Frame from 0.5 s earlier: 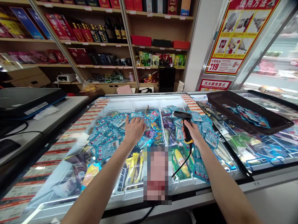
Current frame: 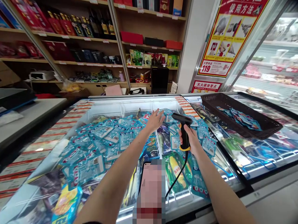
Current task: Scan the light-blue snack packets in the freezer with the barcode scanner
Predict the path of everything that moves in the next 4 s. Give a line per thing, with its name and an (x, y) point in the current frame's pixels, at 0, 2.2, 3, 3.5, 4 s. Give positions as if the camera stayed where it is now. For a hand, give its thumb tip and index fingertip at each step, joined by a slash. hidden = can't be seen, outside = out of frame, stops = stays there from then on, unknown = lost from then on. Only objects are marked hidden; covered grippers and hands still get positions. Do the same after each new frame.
black and yellow barcode scanner: (184, 127) (175, 138) (174, 140) (174, 138) (175, 137)
light-blue snack packet: (162, 113) hidden (141, 127) (134, 121) (123, 130)
right hand: (185, 125)/(179, 127) (175, 141)/(173, 143) (173, 146)/(172, 146) (174, 142)/(172, 143) (175, 140)/(173, 142)

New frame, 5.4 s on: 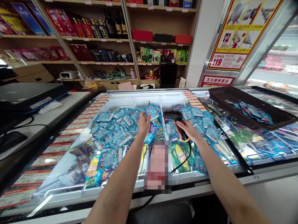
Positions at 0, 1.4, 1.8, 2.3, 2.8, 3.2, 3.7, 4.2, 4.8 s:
black and yellow barcode scanner: (177, 121) (176, 122) (178, 121) (179, 121) (179, 116) (175, 113) (173, 121) (172, 125) (173, 124)
light-blue snack packet: hidden hidden hidden hidden (164, 126) (162, 121) (152, 116) stops
left hand: (150, 115)/(147, 114) (151, 115)/(148, 114) (151, 115)/(148, 113) (149, 117)/(145, 112) (168, 127)/(166, 119) (161, 124)/(157, 118) (151, 117)/(148, 117) stops
right hand: (177, 122)/(177, 126) (176, 124)/(176, 127) (177, 123)/(176, 126) (179, 123)/(177, 124) (180, 115)/(177, 119) (173, 112)/(174, 117) (172, 122)/(173, 126) (172, 126)/(172, 129) (172, 125)/(172, 128)

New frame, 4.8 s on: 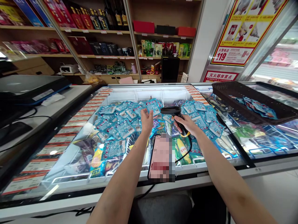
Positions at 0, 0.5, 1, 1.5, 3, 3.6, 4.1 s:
light-blue snack packet: (154, 108) (140, 109) hidden hidden hidden hidden hidden
light-blue snack packet: hidden (168, 116) (168, 115) (166, 114) (154, 105) (152, 105) (151, 110)
left hand: (152, 110)/(149, 110) (142, 112)/(134, 103) (170, 116)/(165, 114) (161, 115)/(156, 113) (152, 108)/(151, 107) (150, 108)/(148, 106) (155, 113)/(157, 109)
right hand: (175, 117)/(175, 121) (176, 114)/(175, 117) (177, 112)/(176, 115) (177, 112)/(177, 116) (175, 115)/(175, 119) (176, 114)/(175, 118) (179, 111)/(178, 115)

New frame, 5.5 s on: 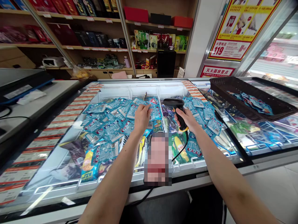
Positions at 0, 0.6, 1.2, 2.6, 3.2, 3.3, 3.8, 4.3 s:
black and yellow barcode scanner: (177, 110) (177, 110) (173, 113) (178, 110) (179, 110) (179, 110) (189, 108) (211, 111)
light-blue snack packet: (154, 112) (140, 102) (143, 103) (134, 106) hidden hidden hidden hidden
bunch of light-blue snack packets: hidden hidden hidden hidden hidden hidden (192, 127) (195, 119)
left hand: (150, 110)/(151, 105) (141, 105)/(136, 104) (143, 105)/(139, 105) (138, 107)/(129, 98) (153, 116)/(153, 110) (149, 115)/(151, 110) (157, 116)/(159, 111) (194, 138)/(191, 116)
right hand: (177, 110)/(177, 114) (175, 111)/(175, 115) (173, 115)/(172, 118) (178, 109)/(177, 114) (180, 109)/(175, 112) (180, 109)/(175, 111) (193, 105)/(184, 110) (217, 110)/(205, 113)

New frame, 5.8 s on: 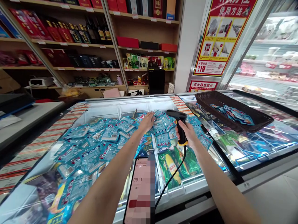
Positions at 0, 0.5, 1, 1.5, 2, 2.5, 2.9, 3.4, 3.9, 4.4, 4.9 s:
black and yellow barcode scanner: (180, 123) (176, 123) (171, 128) (159, 133) (154, 139) (154, 138) (155, 137) (162, 132) (166, 128) stops
light-blue snack packet: (156, 115) (154, 117) (140, 117) (129, 129) (130, 129) (130, 128) (129, 129) (114, 130) (117, 132) stops
left hand: (155, 117)/(156, 113) (159, 116)/(157, 114) (137, 115)/(134, 113) (128, 129)/(121, 129) (129, 129)/(122, 130) (128, 129)/(123, 129) (128, 129)/(124, 128) (112, 131)/(106, 122) (153, 134)/(159, 129) (149, 133)/(148, 129) (142, 127)/(139, 126)
right hand: (180, 121)/(177, 125) (175, 122)/(174, 126) (169, 128)/(171, 134) (155, 135)/(158, 139) (151, 143)/(155, 145) (152, 142)/(153, 143) (153, 141)/(155, 143) (160, 133)/(160, 134) (165, 128)/(164, 130) stops

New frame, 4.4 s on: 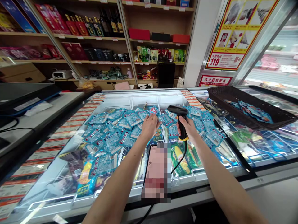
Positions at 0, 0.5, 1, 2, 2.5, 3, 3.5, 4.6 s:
black and yellow barcode scanner: (180, 118) (179, 119) (174, 122) (171, 125) (171, 125) (174, 122) (178, 119) (178, 120)
light-blue snack packet: (157, 119) (156, 118) (143, 117) (143, 117) stops
left hand: (161, 122)/(160, 119) (155, 117)/(153, 115) (144, 117)/(139, 113) (143, 118)/(139, 113) (144, 118)/(139, 113) (143, 117)/(139, 111) (139, 118)/(141, 109) (167, 129)/(166, 120)
right hand: (180, 116)/(178, 120) (178, 117)/(177, 121) (173, 123)/(173, 126) (170, 127)/(171, 131) (171, 127)/(171, 131) (173, 123)/(173, 126) (178, 119)/(177, 122) (177, 119)/(177, 124)

